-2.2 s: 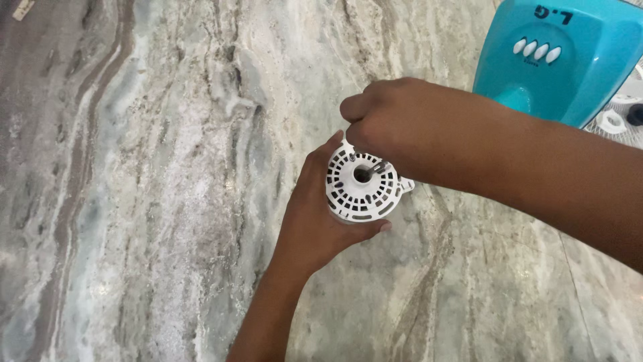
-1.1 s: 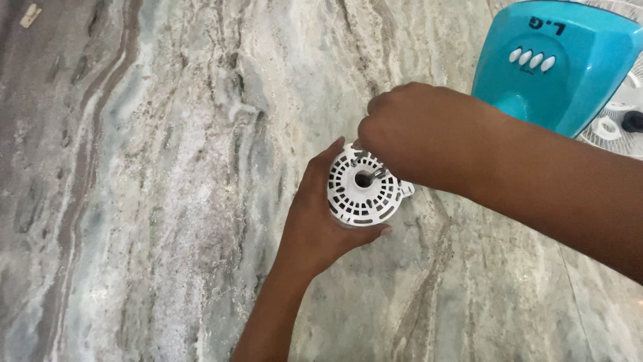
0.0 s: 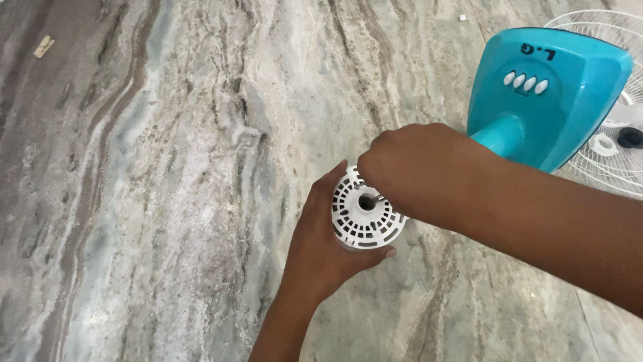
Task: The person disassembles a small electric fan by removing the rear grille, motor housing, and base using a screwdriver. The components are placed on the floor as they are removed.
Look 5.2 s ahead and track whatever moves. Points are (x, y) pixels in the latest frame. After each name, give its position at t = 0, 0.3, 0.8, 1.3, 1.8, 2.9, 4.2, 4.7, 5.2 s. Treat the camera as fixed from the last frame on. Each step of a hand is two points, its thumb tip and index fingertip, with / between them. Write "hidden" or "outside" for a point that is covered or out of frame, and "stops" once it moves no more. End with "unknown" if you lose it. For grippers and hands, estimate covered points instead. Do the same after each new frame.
green-handled screwdriver: hidden hidden hidden hidden hidden (395, 174) (376, 183) (368, 183) (369, 184)
right hand: (404, 194)/(399, 186) (396, 177)/(391, 173) (385, 187)/(374, 183) (396, 190)/(390, 186) (398, 188)/(382, 184) (384, 191)/(383, 170) (396, 196)/(401, 184) (401, 188)/(387, 181) (405, 190)/(389, 175)

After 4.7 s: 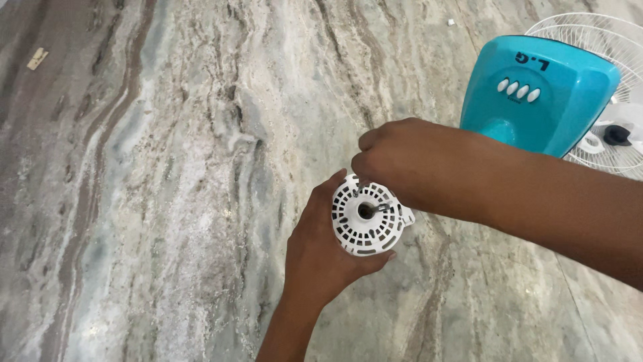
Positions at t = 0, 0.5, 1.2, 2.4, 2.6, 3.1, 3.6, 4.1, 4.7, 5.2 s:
right hand: (396, 187)/(382, 181) (400, 189)/(384, 174) (393, 183)/(359, 178) (396, 188)/(370, 182) (400, 195)/(393, 189) (392, 188)/(365, 181) (395, 184)/(376, 186) (397, 192)/(381, 188) (404, 195)/(404, 190) (401, 191)/(391, 188)

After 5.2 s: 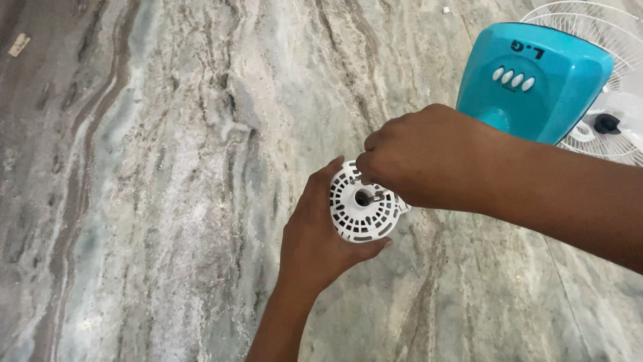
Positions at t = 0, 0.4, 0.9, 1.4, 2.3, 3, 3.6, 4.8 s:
green-handled screwdriver: (360, 176) (365, 175) (372, 175) (379, 174) (367, 176) (362, 172) hidden (393, 161)
right hand: (398, 178)/(388, 176) (392, 171)/(382, 173) (383, 179)/(365, 170) (377, 190)/(378, 176) (367, 183)/(386, 178) (397, 181)/(388, 168) (383, 183)/(353, 171) (384, 173)/(379, 163)

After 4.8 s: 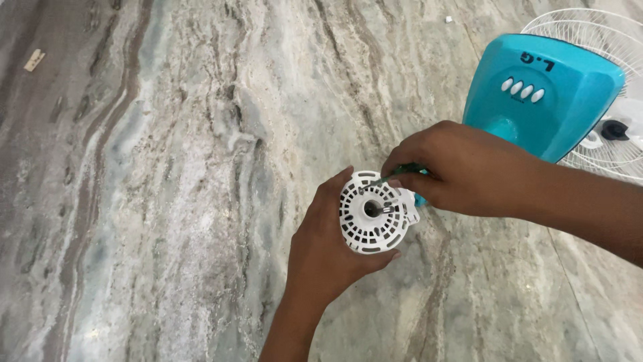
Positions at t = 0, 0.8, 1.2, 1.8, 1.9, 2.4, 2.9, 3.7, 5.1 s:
green-handled screwdriver: (399, 173) (388, 173) (368, 177) (405, 149) (403, 151) (394, 161) (392, 162) (367, 184) (401, 172)
right hand: (390, 186)/(385, 175) (383, 199)/(381, 184) (361, 192)/(359, 184) (396, 168)/(400, 156) (388, 167)/(391, 155) (380, 179)/(380, 170) (375, 181)/(376, 169) (399, 190)/(366, 175) (400, 166)/(408, 165)

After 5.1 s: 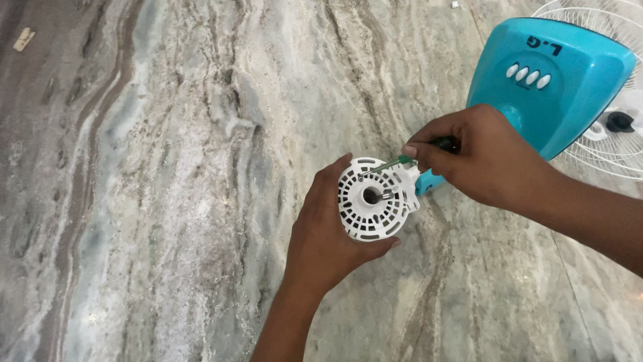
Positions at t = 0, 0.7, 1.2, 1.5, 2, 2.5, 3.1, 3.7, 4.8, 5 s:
green-handled screwdriver: (405, 159) (408, 155) (407, 157) (404, 167) (403, 171) (416, 173) (421, 174) (422, 172) (405, 150) (388, 146)
left hand: (399, 243)/(346, 157) (398, 242)/(346, 155) (397, 242)/(345, 156) (394, 244)/(343, 155) (350, 188)/(352, 175) (339, 174)/(346, 160) (336, 172)/(341, 161) (340, 181)/(344, 178) (384, 261)/(325, 159) (375, 252)/(333, 164)
right hand: (405, 152)/(412, 152) (408, 146)/(415, 151) (408, 147)/(417, 157) (409, 151)/(409, 177) (414, 157)/(401, 175) (430, 162)/(414, 179) (435, 161)/(418, 179) (436, 159)/(424, 184) (410, 147)/(403, 143) (391, 136)/(384, 137)

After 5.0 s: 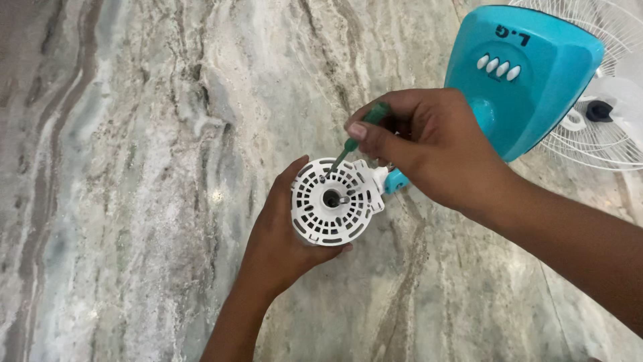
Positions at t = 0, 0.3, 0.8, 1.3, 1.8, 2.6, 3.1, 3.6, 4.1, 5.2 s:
green-handled screwdriver: (353, 143) (348, 149) (342, 149) (341, 151) (342, 149) (366, 181) (369, 191) (370, 193) (373, 192) (375, 194)
left hand: (349, 251)/(304, 162) (352, 247)/(306, 160) (355, 245)/(307, 158) (355, 246)/(307, 157) (355, 245)/(308, 156) (357, 244)/(313, 155) (357, 246)/(312, 155) (357, 248)/(314, 158) (357, 248)/(313, 157) (354, 244)/(324, 166)
right hand: (354, 133)/(349, 134) (347, 144)/(344, 139) (336, 148)/(338, 144) (342, 152)/(342, 145) (344, 153)/(341, 140) (369, 194)/(376, 179) (367, 205)/(385, 198) (371, 208)/(379, 194) (376, 207)/(380, 196) (382, 207)/(384, 197)

